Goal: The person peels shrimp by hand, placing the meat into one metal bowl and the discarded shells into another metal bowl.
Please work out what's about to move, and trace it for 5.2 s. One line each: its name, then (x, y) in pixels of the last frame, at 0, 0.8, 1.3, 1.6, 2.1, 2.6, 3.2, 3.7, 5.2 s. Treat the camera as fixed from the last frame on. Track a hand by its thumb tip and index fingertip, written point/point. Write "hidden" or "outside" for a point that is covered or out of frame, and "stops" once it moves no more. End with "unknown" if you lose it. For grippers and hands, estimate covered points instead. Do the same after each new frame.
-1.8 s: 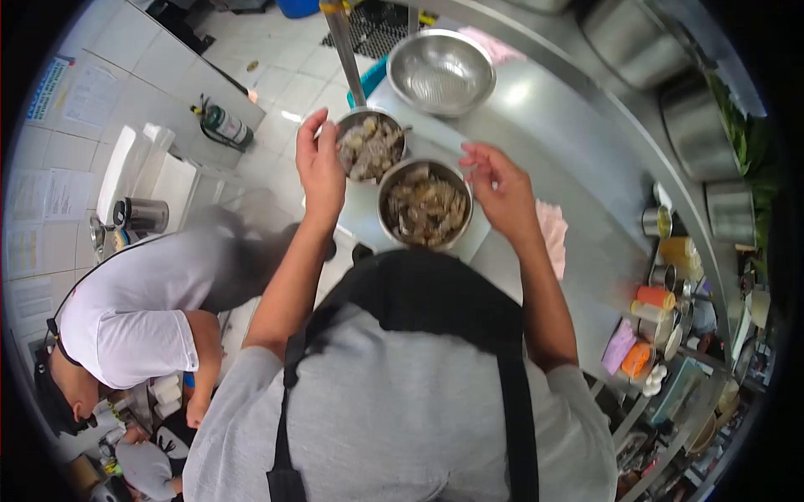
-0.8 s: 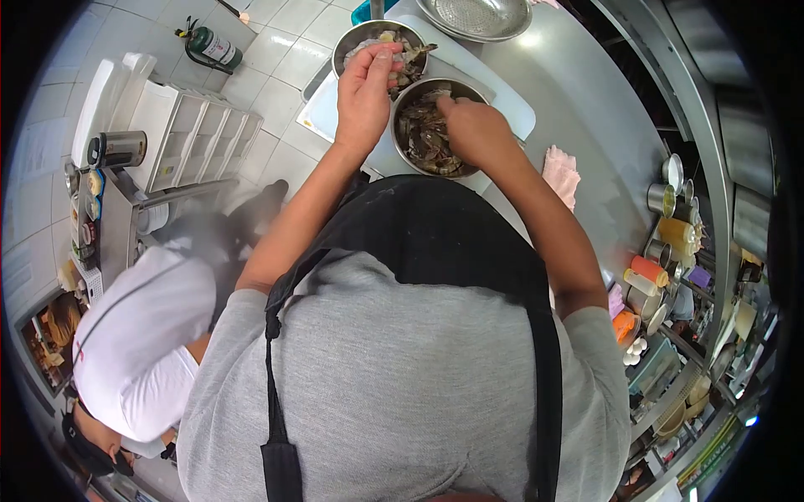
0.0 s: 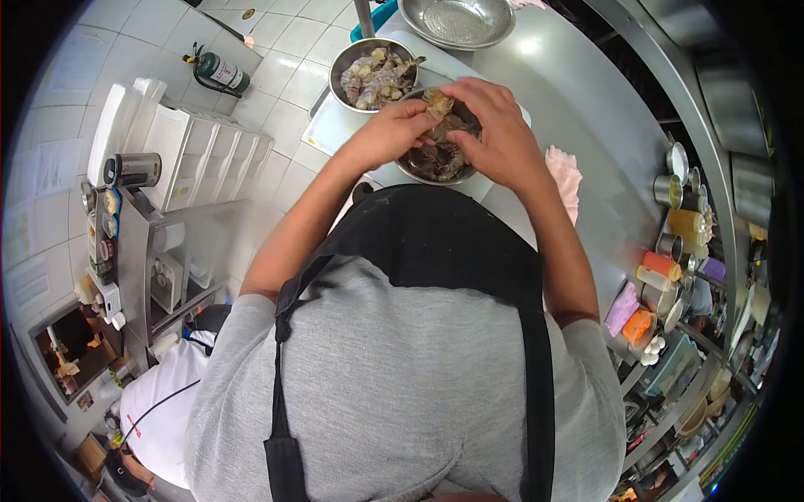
raw shrimp: (436, 105) (439, 108) (371, 71) (267, 86) (314, 78) (424, 81) (461, 99) (471, 95) (466, 129)
left hand: (441, 113)/(444, 123) (437, 109)/(436, 120) (366, 74)/(364, 79) (251, 78)/(266, 83) (306, 70)/(324, 80) (427, 85)/(425, 107) (455, 88)/(451, 106) (448, 87)/(450, 91) (449, 121)/(448, 116)
right hand: (457, 124)/(457, 98) (450, 116)/(451, 107) (412, 100)/(411, 106) (297, 20)/(302, 12) (319, 84)/(301, 60) (439, 85)/(434, 70) (467, 85)/(450, 85) (472, 97)/(462, 84) (472, 117)/(468, 111)

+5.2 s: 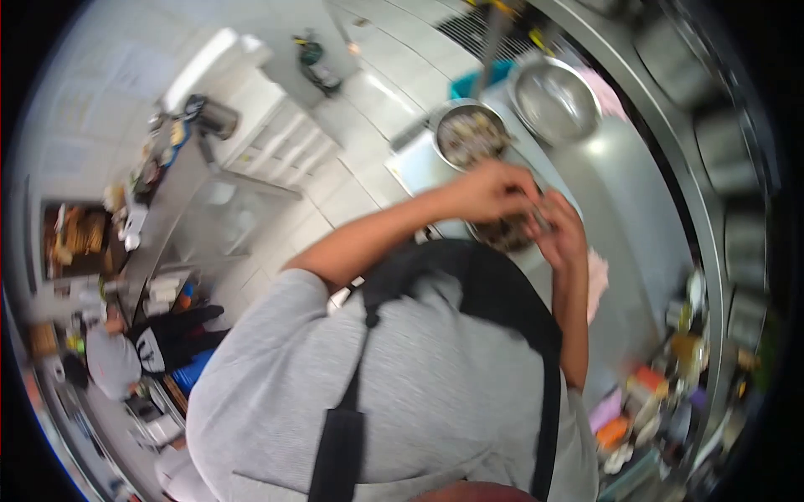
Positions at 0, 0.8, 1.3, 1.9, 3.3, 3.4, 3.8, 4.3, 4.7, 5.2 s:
raw shrimp: (538, 216) (543, 200) (544, 195) (543, 196) (543, 186) (526, 152) hidden hidden hidden hidden
shrimp shell pieces: hidden hidden hidden hidden hidden (550, 183) (486, 158) hidden hidden hidden
left hand: (529, 206)/(529, 201) (529, 202)/(536, 192) (527, 193)/(530, 184) (529, 198)/(530, 186) (536, 196)/(542, 188) (521, 161)/(524, 153) (492, 133)/(509, 145) (403, 70)/(408, 74) (452, 104)/(455, 100) (514, 187)/(516, 196)
right hand: (545, 207)/(543, 201) (551, 176)/(548, 174) (556, 172)/(555, 171) (558, 165)/(555, 163) (555, 163)/(558, 173) (559, 156)/(562, 164) (501, 146)/(495, 143) (519, 179)/(518, 174) (507, 215)/(502, 202) (528, 206)/(532, 198)

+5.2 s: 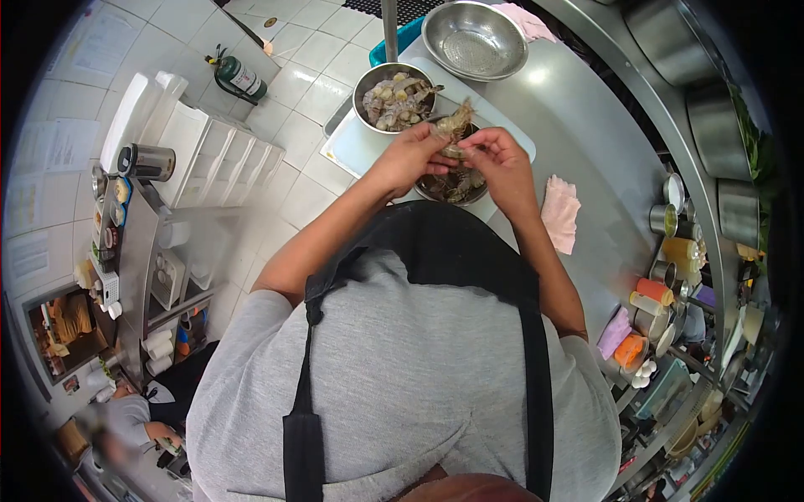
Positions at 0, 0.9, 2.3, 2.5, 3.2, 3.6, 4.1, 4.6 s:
raw shrimp: (452, 129) (450, 120) (421, 118) (435, 128) (452, 132) (463, 140) (466, 143) (478, 153)
left hand: (447, 134)/(454, 142) (446, 117)/(436, 126) (427, 122)/(430, 146) (435, 130)/(434, 154) (444, 130)/(442, 146) (449, 124)/(448, 129) (460, 138)/(460, 141) (459, 141)/(459, 136)
right hand: (467, 148)/(469, 140) (456, 127)/(465, 129) (436, 127)/(420, 112) (444, 134)/(428, 119) (462, 120)/(452, 115) (472, 127)/(459, 120) (468, 128)/(467, 132) (478, 135)/(475, 140)

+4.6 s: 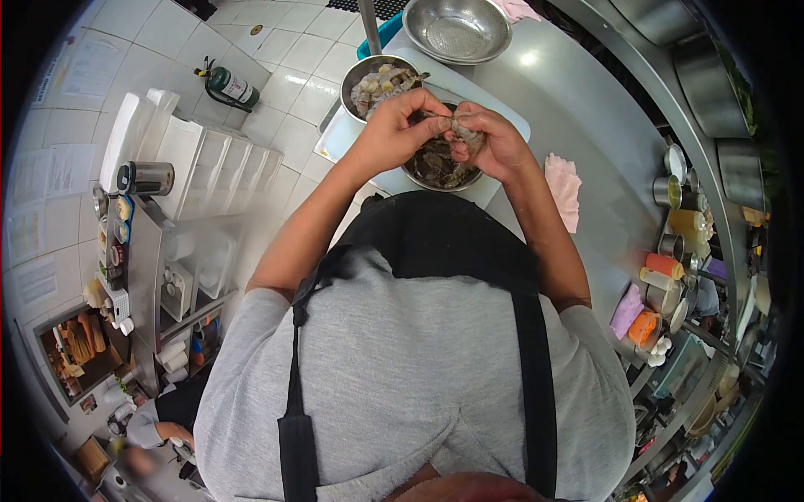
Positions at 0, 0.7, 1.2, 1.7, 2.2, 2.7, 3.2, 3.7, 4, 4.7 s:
raw shrimp: (466, 133) (466, 140) (468, 136) (459, 123) (467, 115) (450, 96) (411, 94) (442, 119) (436, 98) hidden
shrimp shell pieces: hidden hidden hidden hidden hidden hidden hidden (472, 107) (490, 85) (411, 123)
left hand: (445, 123)/(445, 118) (444, 133)/(448, 125) (447, 138)/(447, 131) (444, 120)/(448, 106) (446, 117)/(445, 106) (431, 95)/(427, 86) (415, 85)/(431, 82) (441, 107)/(454, 110) (439, 95)/(446, 96) (399, 86)/(425, 91)
right hand: (464, 116)/(462, 121) (454, 120)/(449, 117) (457, 117)/(458, 115) (455, 103)/(452, 103) (476, 82)/(474, 85) (469, 85)/(460, 83) (463, 100)/(458, 98) (446, 102)/(461, 104) (465, 80)/(473, 85) (416, 100)/(404, 92)

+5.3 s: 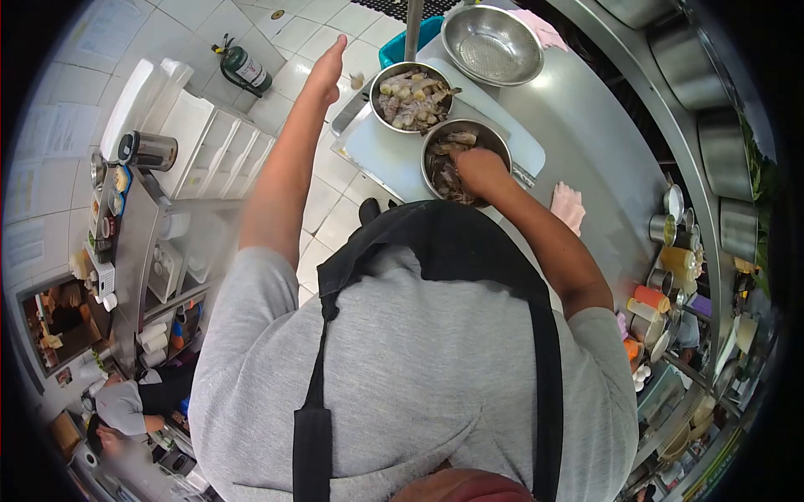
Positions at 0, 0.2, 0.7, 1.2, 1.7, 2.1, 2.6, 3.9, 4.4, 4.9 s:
raw shrimp: hidden hidden (487, 137) (478, 131) (388, 92) (336, 97) (427, 106) (480, 128) (490, 126) (495, 129)
left hand: (343, 35)/(343, 48) (363, 38)/(377, 45) (478, 128)/(480, 133) (480, 130)/(472, 137) (382, 85)/(377, 89) (327, 91)/(336, 98) (429, 97)/(442, 104) (471, 119)/(467, 125) (476, 118)/(478, 125) (478, 124)/(477, 130)
right hand: (464, 171)/(462, 164) (470, 164)/(467, 149) (496, 139)/(498, 118) (489, 137)/(491, 131) (425, 101)/(433, 105) (362, 37)/(370, 18) (442, 101)/(435, 83) (488, 117)/(473, 107) (494, 123)/(477, 115) (490, 133)/(485, 120)

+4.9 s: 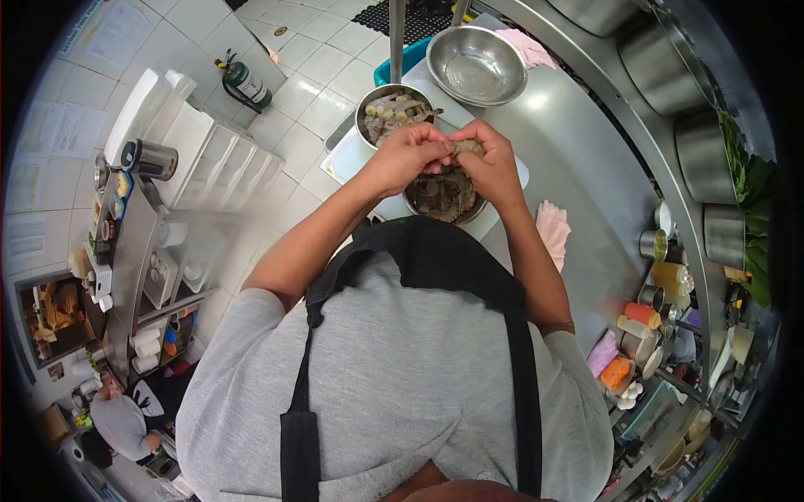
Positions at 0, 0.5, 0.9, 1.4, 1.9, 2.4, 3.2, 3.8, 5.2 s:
raw shrimp: (466, 148) (475, 173) (471, 169) (467, 180) (471, 155) (420, 120) (443, 153) hidden hidden
left hand: (449, 144)/(449, 149) (459, 166)/(460, 159) (453, 160)/(455, 155) (455, 185)/(459, 178) (459, 159)/(461, 145) (416, 105)/(419, 103) (447, 150)/(456, 152) (421, 108)/(443, 122) (437, 174)/(430, 200)
right hand: (461, 152)/(456, 139) (467, 149)/(468, 152) (468, 151)/(467, 153) (457, 156)/(459, 159) (464, 132)/(462, 133) (480, 137)/(475, 130) (456, 129)/(467, 130) (429, 133)/(429, 124) (486, 150)/(488, 157)

